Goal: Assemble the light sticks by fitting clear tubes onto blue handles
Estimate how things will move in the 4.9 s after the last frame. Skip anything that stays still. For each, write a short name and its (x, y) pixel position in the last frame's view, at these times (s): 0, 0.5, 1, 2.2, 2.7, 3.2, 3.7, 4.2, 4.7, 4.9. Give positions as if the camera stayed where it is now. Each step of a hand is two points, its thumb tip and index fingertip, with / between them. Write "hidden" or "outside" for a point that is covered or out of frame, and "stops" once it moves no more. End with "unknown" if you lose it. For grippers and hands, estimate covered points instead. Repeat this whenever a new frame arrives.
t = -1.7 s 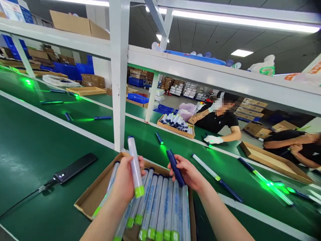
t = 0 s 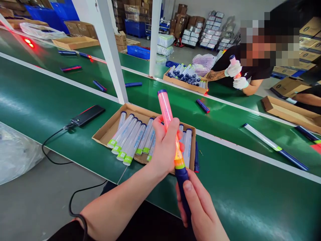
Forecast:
clear tube with green band: (171, 129) (167, 125) (177, 118) outside (262, 114) (234, 90) (255, 100) stops
blue handle: (185, 195) (187, 196) hidden hidden hidden (253, 116) (280, 125) stops
clear tube with green band: hidden hidden hidden hidden hidden hidden (122, 114) (170, 128) (174, 131) (173, 131)
blue handle: hidden hidden hidden (153, 98) (153, 98) (153, 98) (186, 97) (184, 183) (187, 181) (182, 174)
left hand: (180, 116)/(170, 119) (171, 105)/(166, 115) (167, 97)/(173, 109) (281, 179)/(265, 170) (259, 219)/(259, 212) (133, 116)/(130, 117) (127, 103)/(123, 104) (168, 109)/(170, 109) (178, 117)/(174, 122) (174, 120)/(173, 124)

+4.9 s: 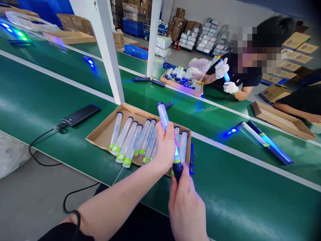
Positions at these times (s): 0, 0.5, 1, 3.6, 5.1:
clear tube with green band: (169, 133) (167, 131) (170, 128) (219, 110) (219, 110)
blue handle: (179, 177) (181, 180) (182, 183) (232, 128) (232, 128)
clear tube with green band: hidden hidden hidden (178, 118) (177, 130)
left hand: (172, 123)/(170, 126) (175, 122)/(168, 125) (182, 120)/(173, 123) (164, 103)/(166, 103) (173, 111)/(167, 120)
right hand: (174, 177)/(180, 166) (177, 177)/(177, 163) (177, 180)/(177, 165) (235, 135)/(229, 131) (176, 180)/(173, 171)

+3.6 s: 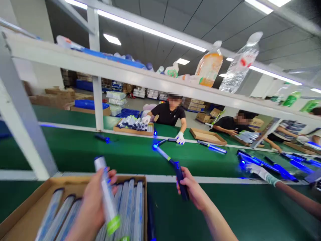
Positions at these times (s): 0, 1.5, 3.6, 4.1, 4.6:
clear tube with green band: (107, 194) (86, 227) (73, 219) (90, 159) (90, 159)
blue handle: (182, 182) outside outside (122, 173) (122, 173)
clear tube with green band: hidden hidden outside (33, 216) (10, 214)
blue handle: hidden hidden (72, 158) (72, 158) (93, 168)
left hand: (105, 170)/(108, 169) (104, 187)/(106, 192) (111, 204)/(117, 188) (51, 234)/(60, 228) (55, 184)/(63, 192)
right hand: (179, 174)/(176, 170) outside (138, 207)/(142, 192) (127, 156)/(130, 153) (118, 160)/(119, 162)

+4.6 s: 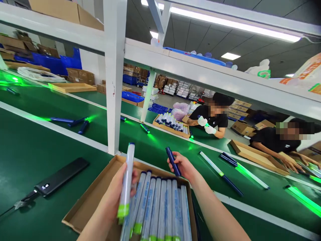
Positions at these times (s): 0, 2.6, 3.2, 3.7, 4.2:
clear tube with green band: (126, 182) (199, 220) (207, 175) stops
blue handle: (174, 163) hidden (230, 204) stops
clear tube with green band: hidden (128, 207) (121, 186) (140, 193) (175, 207)
blue handle: hidden (146, 159) (156, 155) outside outside
left hand: (133, 163)/(135, 170) (192, 204)/(184, 192) (124, 164)/(127, 170) unknown

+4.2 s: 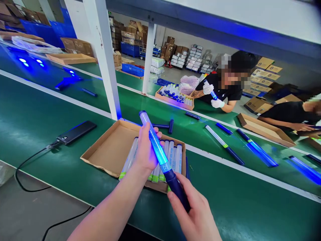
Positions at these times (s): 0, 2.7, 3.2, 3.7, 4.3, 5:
clear tube with green band: (155, 142) (187, 107) (211, 121) stops
blue handle: (179, 192) (199, 128) (226, 135) stops
clear tube with green band: hidden hidden (162, 135) (198, 149) (192, 154) (197, 156)
blue handle: hidden (229, 148) (242, 148) (203, 198) (198, 208) (215, 211)
right hand: (170, 193)/(170, 175) (181, 131)/(182, 128) (231, 146)/(233, 143) (200, 210)/(192, 187) (189, 208)/(187, 187) (207, 206)/(207, 181)

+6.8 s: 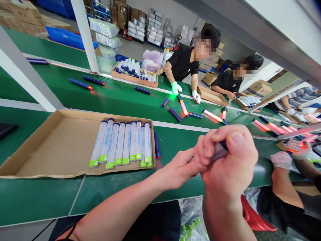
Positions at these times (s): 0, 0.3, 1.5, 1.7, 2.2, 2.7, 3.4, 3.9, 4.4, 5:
clear tube with green band: (219, 150) (231, 198) (208, 108) (208, 108) hidden hidden hidden hidden hidden hidden
clear tube with green band: (98, 143) (98, 143) (91, 132) (106, 121) (125, 124) (114, 125) (115, 127) (153, 151) (191, 174) (166, 99)
blue handle: hidden hidden (198, 114) (194, 112) (154, 171) (149, 178) (145, 174) hidden hidden (171, 127)
clear tube with green band: hidden hidden hidden hidden (94, 144) (94, 144) (94, 144) (94, 144) (94, 144) (91, 136)
left hand: (210, 163)/(204, 170) (215, 207)/(197, 187) (96, 123)/(95, 130) (103, 110)/(104, 112) (119, 108)/(127, 114) (105, 104)/(116, 109) (107, 104)/(119, 112) unknown
right hand: (227, 135)/(221, 143) (273, 196)/(241, 193) (195, 112)/(196, 111) (189, 112)/(190, 112) (151, 162)/(150, 155) (145, 173)/(147, 164) (140, 176)/(140, 160) unknown

